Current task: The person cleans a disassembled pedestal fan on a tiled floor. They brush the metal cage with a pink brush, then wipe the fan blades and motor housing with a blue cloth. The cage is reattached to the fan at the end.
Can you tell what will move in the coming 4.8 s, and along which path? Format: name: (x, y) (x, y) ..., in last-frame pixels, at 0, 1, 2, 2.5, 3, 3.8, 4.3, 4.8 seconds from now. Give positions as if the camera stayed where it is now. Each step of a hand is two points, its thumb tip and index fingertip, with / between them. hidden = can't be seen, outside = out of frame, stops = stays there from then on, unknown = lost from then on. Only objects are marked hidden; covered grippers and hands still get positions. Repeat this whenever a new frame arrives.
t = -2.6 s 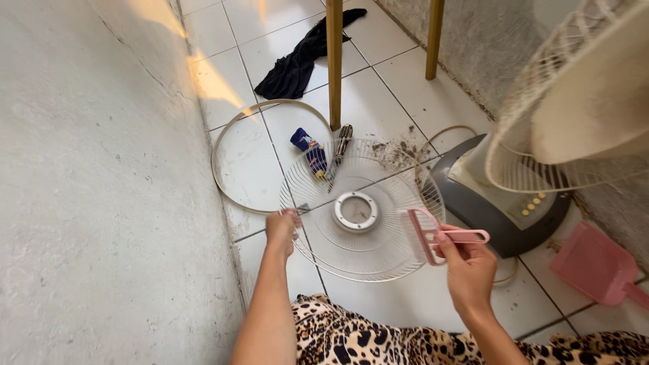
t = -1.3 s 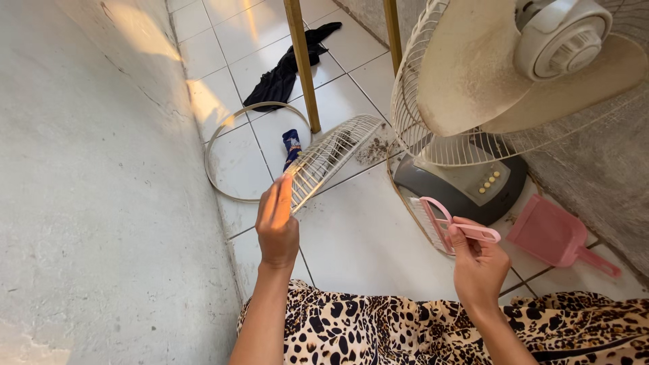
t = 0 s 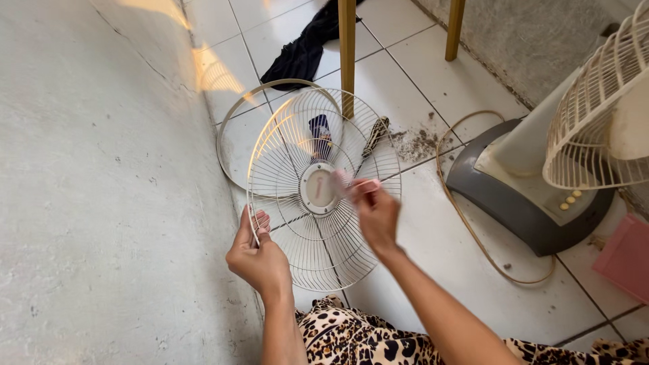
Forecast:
white wire fan cage: (321, 189) (184, 116) (150, 137) (154, 137) (161, 141) (179, 151) (180, 140) (162, 141)
pink hand brush: (350, 187) (372, 243) (412, 148) (406, 159) (362, 175) (381, 242) (413, 280) (306, 295)
left hand: (263, 233)/(248, 208) (179, 221)/(136, 209) (153, 247)/(123, 241) (158, 255)/(126, 251) (165, 259)/(126, 257) (113, 266)/(139, 253) (158, 252)/(116, 255) (157, 252)/(123, 249)
right hand: (358, 187)/(353, 186) (385, 237)/(375, 231) (418, 156)/(414, 153) (409, 151)/(409, 158) (369, 168)/(368, 171) (383, 233)/(377, 231) (421, 262)/(408, 263) (314, 280)/(310, 281)

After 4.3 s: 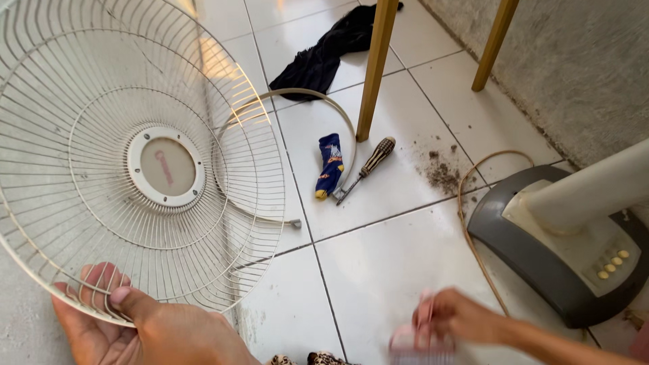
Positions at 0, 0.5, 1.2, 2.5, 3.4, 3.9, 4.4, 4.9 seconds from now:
white wire fan cage: (165, 167) (155, 175) (161, 173) (241, 195) (272, 231) (303, 262) stops
pink hand brush: (422, 337) (295, 343) (368, 323) (467, 223) (603, 269) (626, 235) outside outside
left hand: (114, 289)/(52, 291) (109, 304)/(58, 297) (109, 290)/(66, 280) (161, 279)/(128, 256) (208, 280)/(183, 262) unknown
right hand: (431, 316)/(417, 315) (305, 325)/(300, 326) (376, 297)/(368, 293) (473, 243)/(474, 239) (625, 269)/(623, 270) outside/(642, 229) outside outside

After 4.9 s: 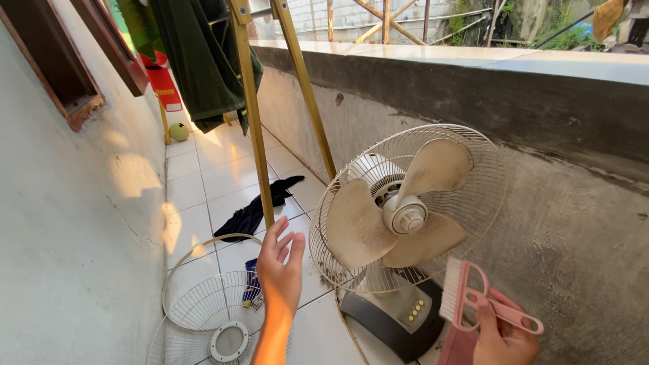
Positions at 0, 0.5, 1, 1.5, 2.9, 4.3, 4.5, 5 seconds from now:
pink hand brush: (471, 297) (448, 284) (421, 269) (363, 282) (381, 334) hidden hidden outside
blue and yellow sock: (250, 283) (250, 283) (250, 283) (250, 283) (250, 283) (224, 280) (230, 305) (299, 341)
pedestal fan with dusty blades: (405, 215) (405, 215) (405, 215) (409, 221) (412, 221) (426, 235) stops
left hand: (300, 235)/(283, 218) (320, 239)/(317, 242) (344, 258)/(342, 248) (342, 270)/(337, 251) (335, 283)/(330, 268) (215, 321)/(231, 319) (223, 306)/(237, 305) (293, 328)/(299, 328)
right hand: (486, 301)/(491, 295) (456, 287)/(460, 276) (429, 286)/(433, 270) (376, 310)/(373, 280) (386, 338)/(387, 329) (241, 285)/(239, 277) (250, 316)/(255, 294) (308, 349)/(309, 345)

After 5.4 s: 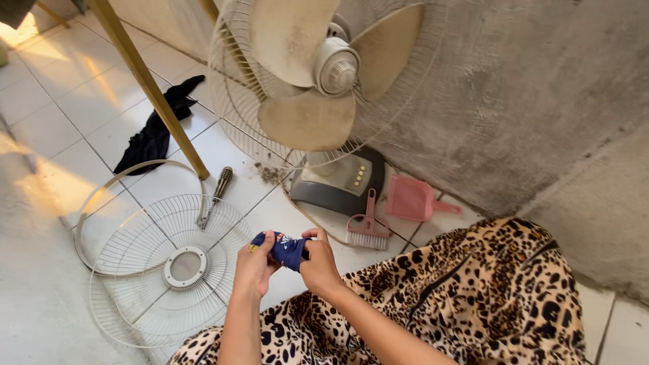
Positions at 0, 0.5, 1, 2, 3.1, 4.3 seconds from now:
blue and yellow sock: (285, 249) (230, 270) stops
blue and yellow sock: hidden (411, 258) (566, 312) (458, 301) (365, 152) (337, 112)
left hand: (269, 233)/(275, 237) (245, 236)/(207, 232) (336, 349)/(332, 336) (329, 311)/(321, 306) (305, 198)/(289, 190) (308, 151)/(315, 149)
right hand: (294, 258)/(294, 257) (435, 259)/(443, 263) (519, 262)/(550, 286) (444, 289)/(427, 276) (369, 158)/(370, 138) (332, 141)/(323, 116)

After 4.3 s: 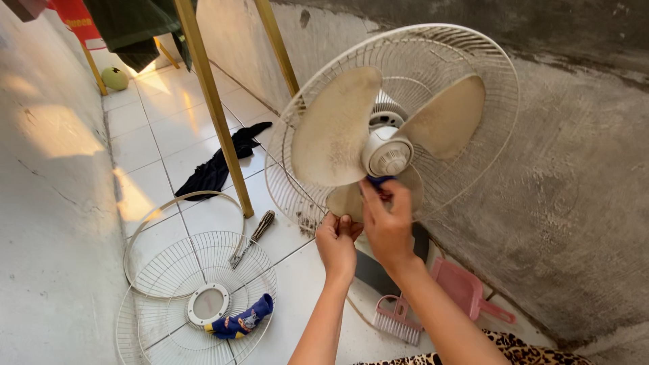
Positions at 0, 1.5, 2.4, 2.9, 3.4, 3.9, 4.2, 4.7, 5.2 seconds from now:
blue and yellow sock: (380, 184) (585, 246) (357, 196) (404, 227) (395, 227) (384, 215) (390, 187) (421, 209) (407, 179)
pedestal fan with dusty blades: (387, 154) (387, 153) (370, 156) (390, 153) (396, 159) (390, 151) (386, 154) stops
left hand: (346, 213)/(353, 212) outside/(398, 364) (334, 209)/(342, 199) (346, 207)/(351, 197) (353, 212)/(357, 209) (352, 196)/(359, 196) (362, 212)/(362, 212) (378, 221)/(370, 215) (369, 205)/(365, 201)
right hand: (372, 210)/(365, 186) (597, 251)/(593, 250) (351, 218)/(341, 193) (411, 246)/(398, 224) (401, 246)/(389, 226) (398, 243)/(386, 223) (397, 222)/(385, 197) (426, 248)/(414, 218) (413, 213)/(402, 191)

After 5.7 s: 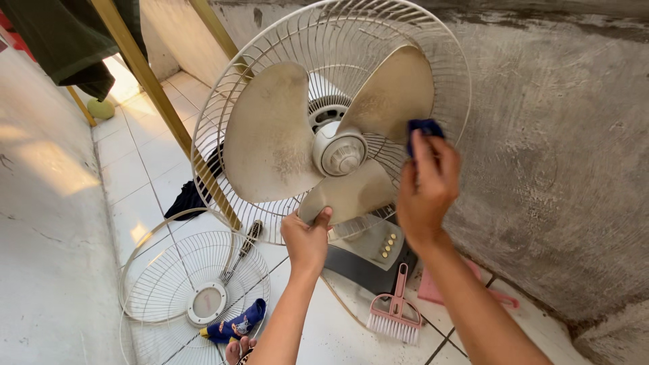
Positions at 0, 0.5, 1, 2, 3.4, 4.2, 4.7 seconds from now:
blue and yellow sock: (424, 133) (389, 154) (373, 177) (381, 201) (346, 143) (371, 152) (326, 161)
pedestal fan with dusty blades: (340, 151) (344, 148) (341, 150) (347, 150) (331, 144) (357, 151) (354, 142)
left hand: (329, 206)/(327, 206) (331, 210)/(330, 207) (326, 212)/(324, 211) (329, 209)/(330, 209) (328, 220)/(331, 217) stops
right hand: (409, 164)/(410, 135) (370, 182)/(370, 156) (360, 198)/(355, 177) (371, 220)/(367, 199) (349, 182)/(330, 164) (370, 177)/(363, 154) (343, 194)/(324, 176)

